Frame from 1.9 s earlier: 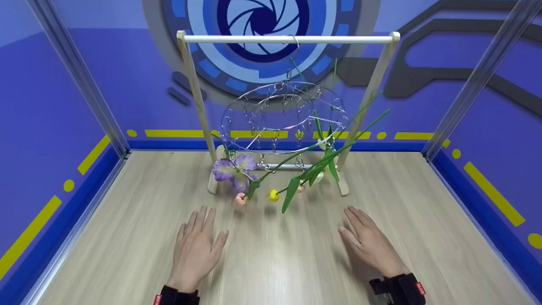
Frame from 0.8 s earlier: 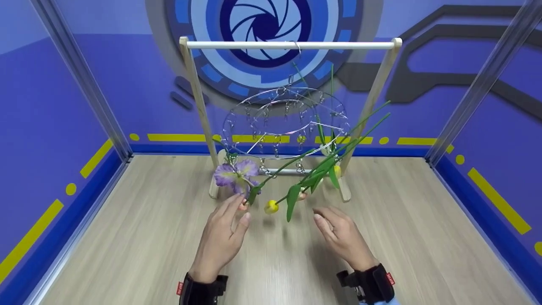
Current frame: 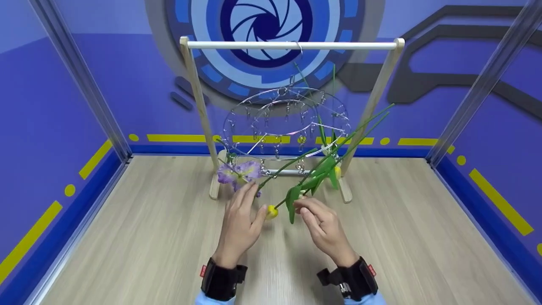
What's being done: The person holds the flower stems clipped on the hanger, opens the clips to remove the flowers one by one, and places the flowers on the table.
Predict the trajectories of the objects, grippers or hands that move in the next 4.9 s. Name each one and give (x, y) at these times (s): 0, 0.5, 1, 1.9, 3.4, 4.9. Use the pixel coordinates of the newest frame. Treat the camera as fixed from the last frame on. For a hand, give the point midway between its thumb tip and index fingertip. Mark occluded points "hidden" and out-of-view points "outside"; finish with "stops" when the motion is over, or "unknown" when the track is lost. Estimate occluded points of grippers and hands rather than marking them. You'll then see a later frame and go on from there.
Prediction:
pink tulip: (278, 172) (278, 172) (278, 172) (280, 183) (292, 187) (293, 190)
left hand: (265, 198) (271, 196) (274, 198) (278, 202) (284, 189) (285, 186)
right hand: (301, 209) (289, 198) (288, 196) (286, 200) (287, 206) (290, 209)

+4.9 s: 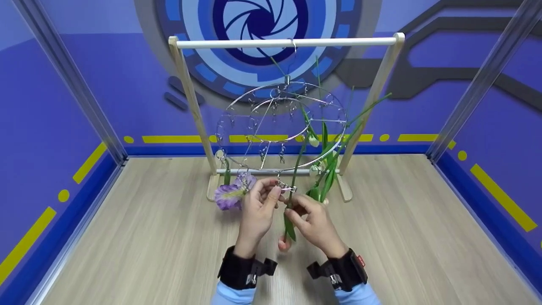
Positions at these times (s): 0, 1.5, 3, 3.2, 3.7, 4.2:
pink tulip: (291, 193) (292, 196) (294, 197) (294, 197) (304, 196) (330, 199)
left hand: (283, 188) (281, 192) (286, 191) (286, 194) (279, 203) (277, 208)
right hand: (289, 211) (293, 213) (294, 214) (296, 213) (307, 213) (330, 216)

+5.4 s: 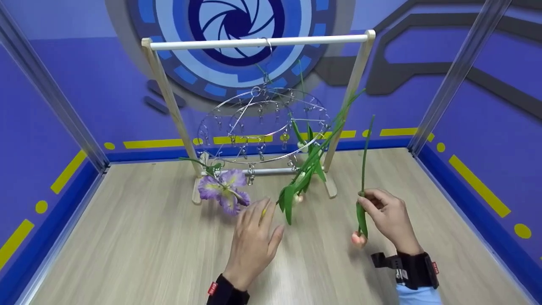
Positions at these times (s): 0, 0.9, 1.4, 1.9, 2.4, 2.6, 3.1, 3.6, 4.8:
pink tulip: (362, 190) (368, 198) (370, 201) (368, 207) (365, 214) (367, 218) (370, 221) stops
left hand: (282, 217) (285, 219) (289, 222) (294, 224) stops
right hand: (361, 200) (373, 203) (376, 209) (373, 218) (369, 225) (368, 227) (370, 230) (371, 232) (370, 222)

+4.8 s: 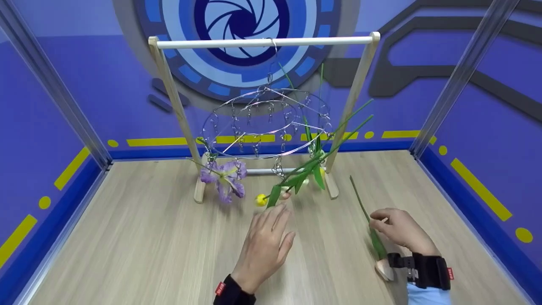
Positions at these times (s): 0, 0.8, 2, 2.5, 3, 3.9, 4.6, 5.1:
yellow tulip: (295, 173) (295, 173) (295, 173) (295, 173) (303, 178) (305, 183) (302, 186) (297, 185)
left hand: (296, 225) (285, 209) (287, 193) (295, 196) (299, 200) (296, 192) (286, 185) (282, 187)
right hand: (371, 223) (350, 206) (300, 194) (301, 193) (299, 194) (301, 198) (298, 201) (296, 201)

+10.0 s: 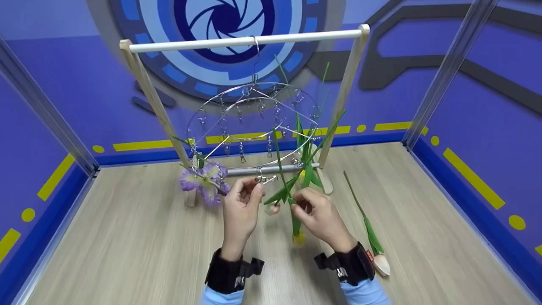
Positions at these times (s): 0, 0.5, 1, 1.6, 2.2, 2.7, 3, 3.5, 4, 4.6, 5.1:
yellow tulip: (287, 191) (289, 190) (295, 190) (313, 189) (341, 190) (358, 186) (366, 186) (367, 187) (362, 191) (354, 199) (350, 206)
left hand: (264, 187) (262, 184) (266, 187) (267, 194) (274, 203) (282, 207) (282, 206) (280, 206) (279, 206) (287, 212) (296, 218)
right hand: (297, 207) (297, 206) (303, 206) (319, 204) (346, 206) (362, 202) (368, 202) (370, 202) (364, 202) (357, 209) (354, 215)

